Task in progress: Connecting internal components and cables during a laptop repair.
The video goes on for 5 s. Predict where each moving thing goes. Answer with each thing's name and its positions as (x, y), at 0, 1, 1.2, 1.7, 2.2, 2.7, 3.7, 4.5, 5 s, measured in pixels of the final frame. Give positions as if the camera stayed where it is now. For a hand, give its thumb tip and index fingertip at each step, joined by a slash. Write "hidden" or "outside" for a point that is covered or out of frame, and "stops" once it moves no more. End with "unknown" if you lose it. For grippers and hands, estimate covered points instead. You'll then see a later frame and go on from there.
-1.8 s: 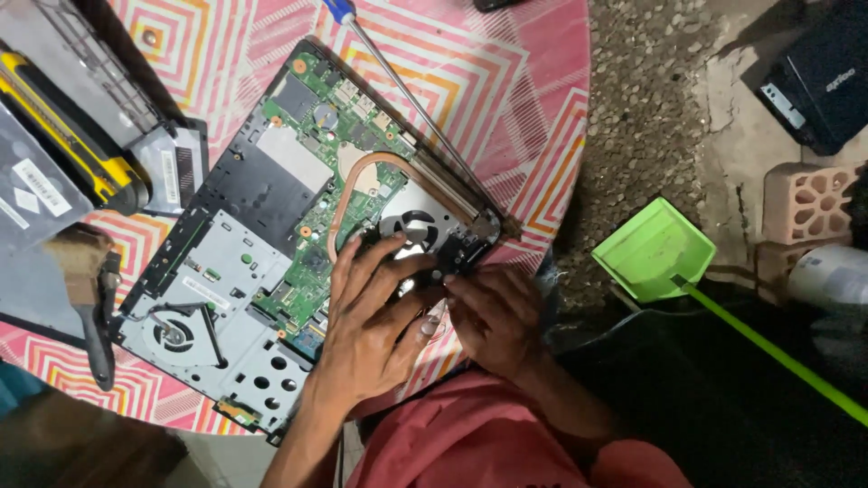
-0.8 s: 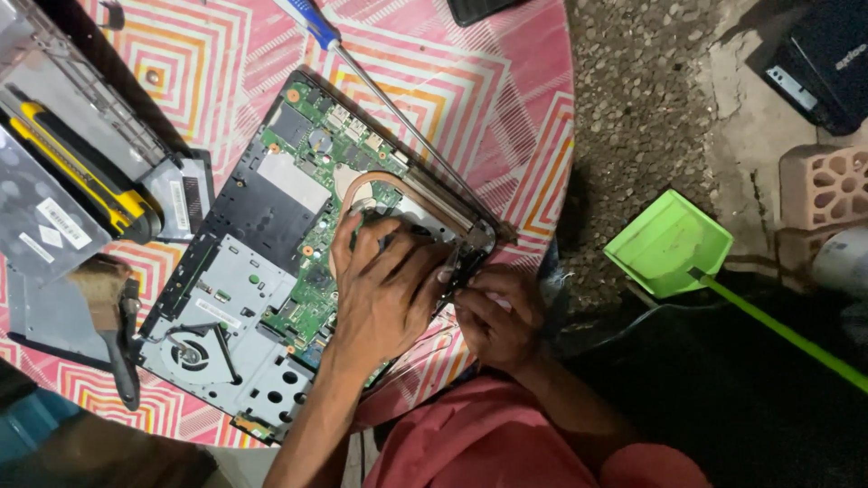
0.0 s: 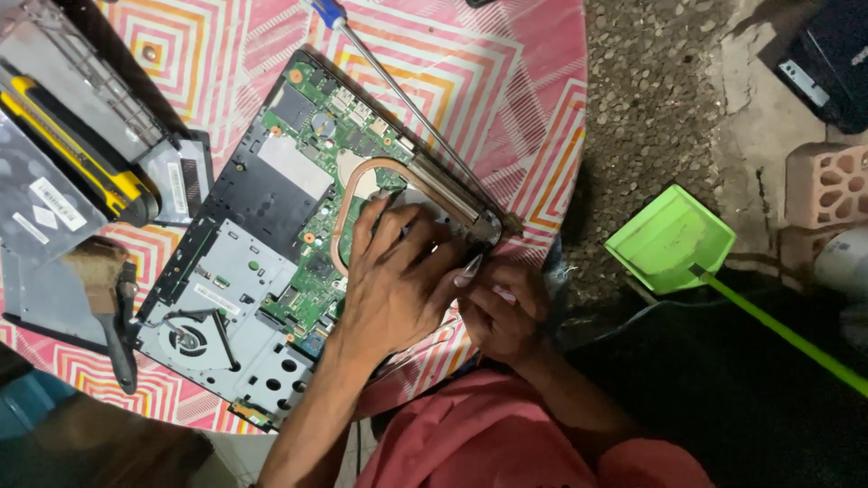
thin red and black cable: hidden hidden hidden (433, 337) (404, 361) (391, 371) (393, 372) (310, 431) (287, 453)
left hand: (471, 268)/(462, 255) (446, 326)/(451, 283) (447, 325)/(451, 280) (284, 397)/(299, 320) (291, 419)/(313, 389) (274, 417)/(310, 385) (299, 461)/(282, 438) (288, 451)/(278, 441) outside/(261, 487)
right hand: (466, 285)/(460, 288) (460, 292)/(455, 290) (461, 291)/(455, 287) (462, 301)/(474, 289) (434, 340)/(427, 333) (430, 354)/(424, 365) (439, 348)/(438, 349) (324, 415)/(327, 402) (324, 425)/(324, 410)

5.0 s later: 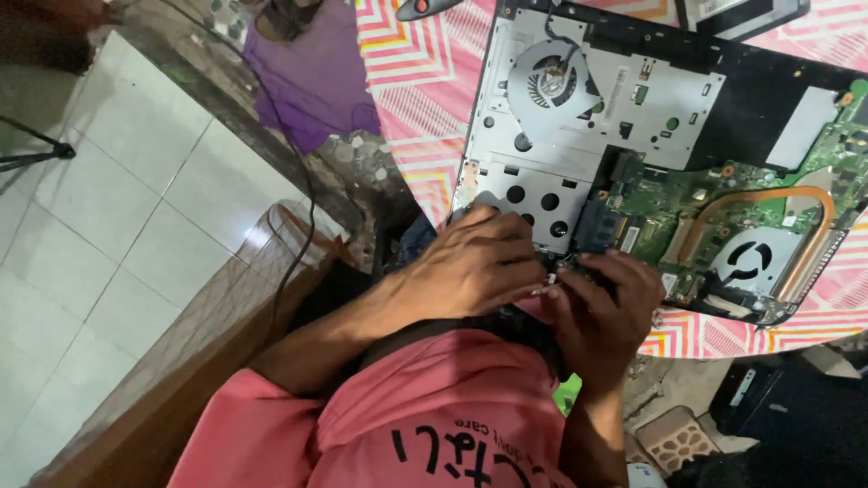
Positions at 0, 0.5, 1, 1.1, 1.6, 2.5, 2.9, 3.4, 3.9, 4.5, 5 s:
left hand: (540, 288)/(536, 283) (540, 294)/(530, 286) (538, 303)/(548, 280) (544, 303)/(545, 281) (540, 320)/(555, 281) (544, 328)/(555, 285) (542, 324)/(554, 282) (553, 326)/(560, 281) (552, 318)/(554, 274) (545, 322)/(556, 277) (544, 325)/(552, 283)
right hand: (550, 283)/(560, 273) (555, 274)/(561, 270) (561, 282)/(568, 271) (560, 281)/(566, 270) (565, 281)/(564, 269) (567, 280)/(564, 268) (568, 282)/(567, 274) (569, 285)/(558, 278) (564, 285)/(557, 282) (568, 296)/(559, 287) (573, 289)/(561, 284)

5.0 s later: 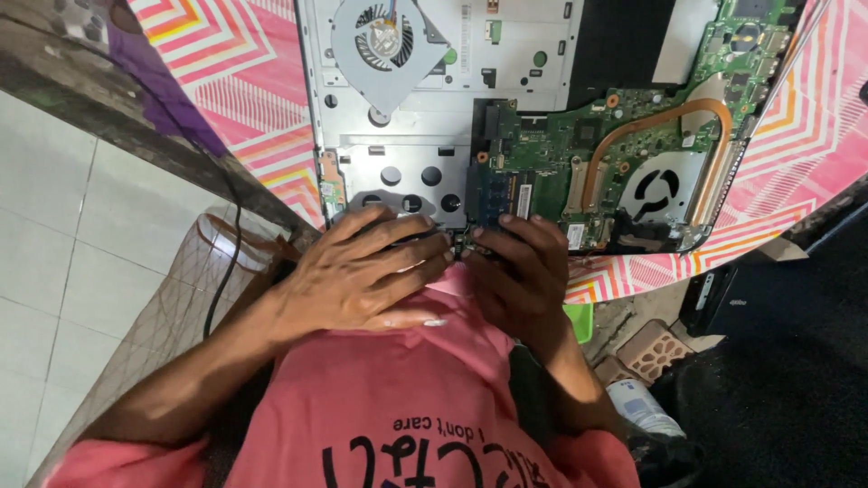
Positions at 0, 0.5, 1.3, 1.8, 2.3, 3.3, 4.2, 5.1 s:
thin red and black cable: (457, 252) (456, 256) (458, 261) (420, 273) (439, 268) (467, 264) (452, 251) (464, 254)
left hand: (437, 321)/(443, 271) (434, 324)/(436, 275) (425, 318)/(440, 267) (392, 323)/(410, 281) (407, 304)/(426, 286) (441, 290)/(449, 267) (437, 291)/(446, 257) (439, 258)/(434, 245)
right hand: (474, 267)/(465, 262) (479, 268)/(461, 258) (470, 266)/(464, 255) (422, 266)/(417, 258) (440, 269)/(450, 263) (468, 274)/(464, 268) (455, 259)/(453, 239) (471, 258)/(465, 250)

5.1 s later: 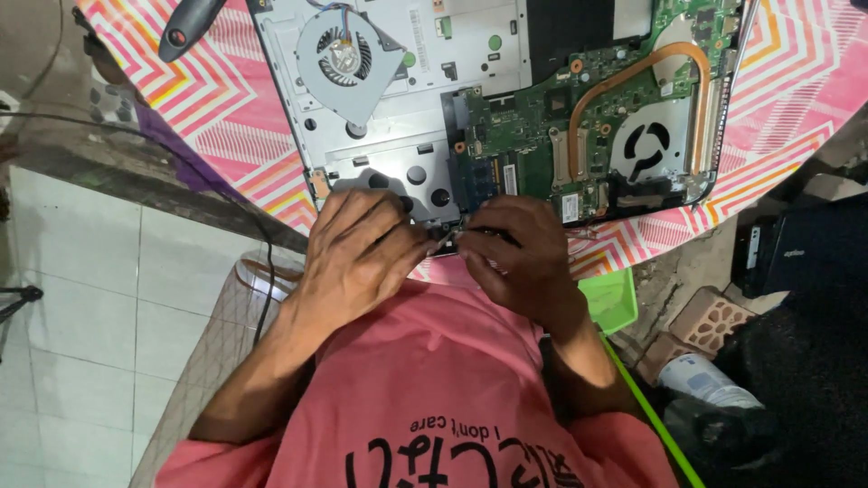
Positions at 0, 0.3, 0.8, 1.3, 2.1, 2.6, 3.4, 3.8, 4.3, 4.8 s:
thin red and black cable: (454, 241) (448, 242) (444, 243) (438, 243) (444, 240) (444, 241) (450, 243) (442, 241) (442, 242) (439, 251)
left hand: (425, 248)/(423, 238) (416, 249)/(410, 244) (424, 290)/(436, 258) (422, 304)/(432, 254) (433, 316)/(427, 259) (437, 314)/(419, 269) (440, 317)/(438, 257) (437, 314)/(422, 265) (435, 316)/(421, 261) (430, 304)/(427, 245)
right hand: (465, 245)/(459, 239) (443, 258)/(447, 241) (447, 245)/(456, 237) (448, 244)/(451, 241) (445, 241)/(456, 243) (450, 239)/(452, 238) (460, 242)/(459, 244) (445, 237)/(452, 240) stops

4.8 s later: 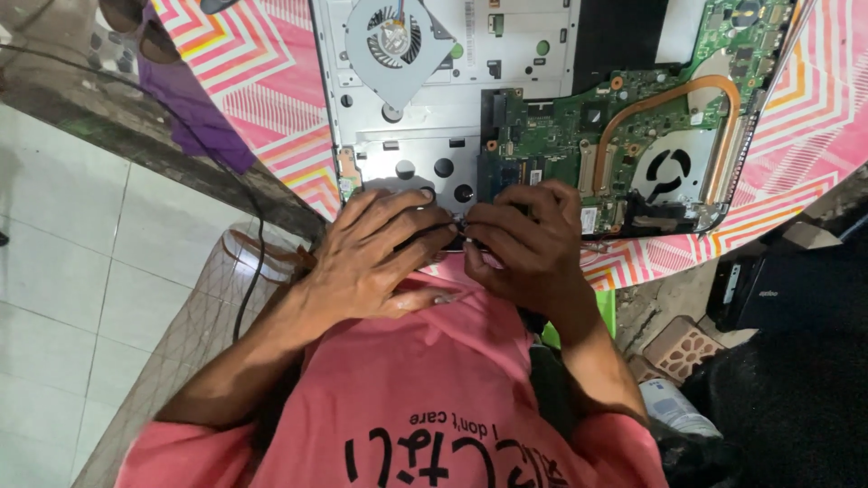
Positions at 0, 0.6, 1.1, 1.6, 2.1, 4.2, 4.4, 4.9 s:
open laptop with exposed motherboard: (534, 92) (534, 92) (534, 92) (534, 92) (534, 92) (502, 81) (537, 27) (571, 81)
thin red and black cable: (461, 244) (461, 242) (466, 246) (491, 251) (502, 252) hidden (531, 242) (531, 242)
left hand: (447, 295)/(449, 237) (448, 306)/(450, 247) (449, 304)/(449, 251) (459, 284)/(463, 252) (472, 262)/(467, 243) (352, 284)/(364, 264) (377, 249)/(387, 248) (456, 227)/(462, 228)
right hand: (467, 230)/(470, 236) (464, 231)/(467, 239) (469, 238)/(474, 238) (522, 233)/(521, 242) (531, 240)/(525, 251) unknown

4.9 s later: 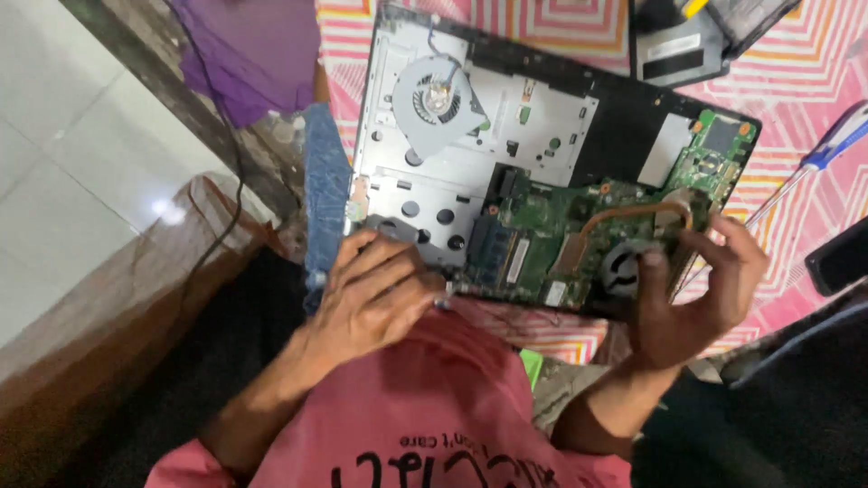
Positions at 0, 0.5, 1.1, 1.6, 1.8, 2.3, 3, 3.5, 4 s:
thin red and black cable: (495, 312) (456, 298) (455, 293) (450, 291) (448, 288) (438, 294) stops
left hand: (434, 288)/(438, 289) (442, 295)/(441, 287) (441, 297)/(441, 292) (434, 330)/(443, 296) (429, 335)/(444, 293) (423, 339)/(426, 310) (419, 351)/(427, 306) (423, 356)/(425, 307) (426, 359)/(426, 306)
right hand: (652, 247)/(673, 238) (461, 303)/(471, 281) (460, 295)/(466, 282) (454, 297)/(458, 285) (449, 293)/(453, 283) (446, 295)/(453, 286) stops

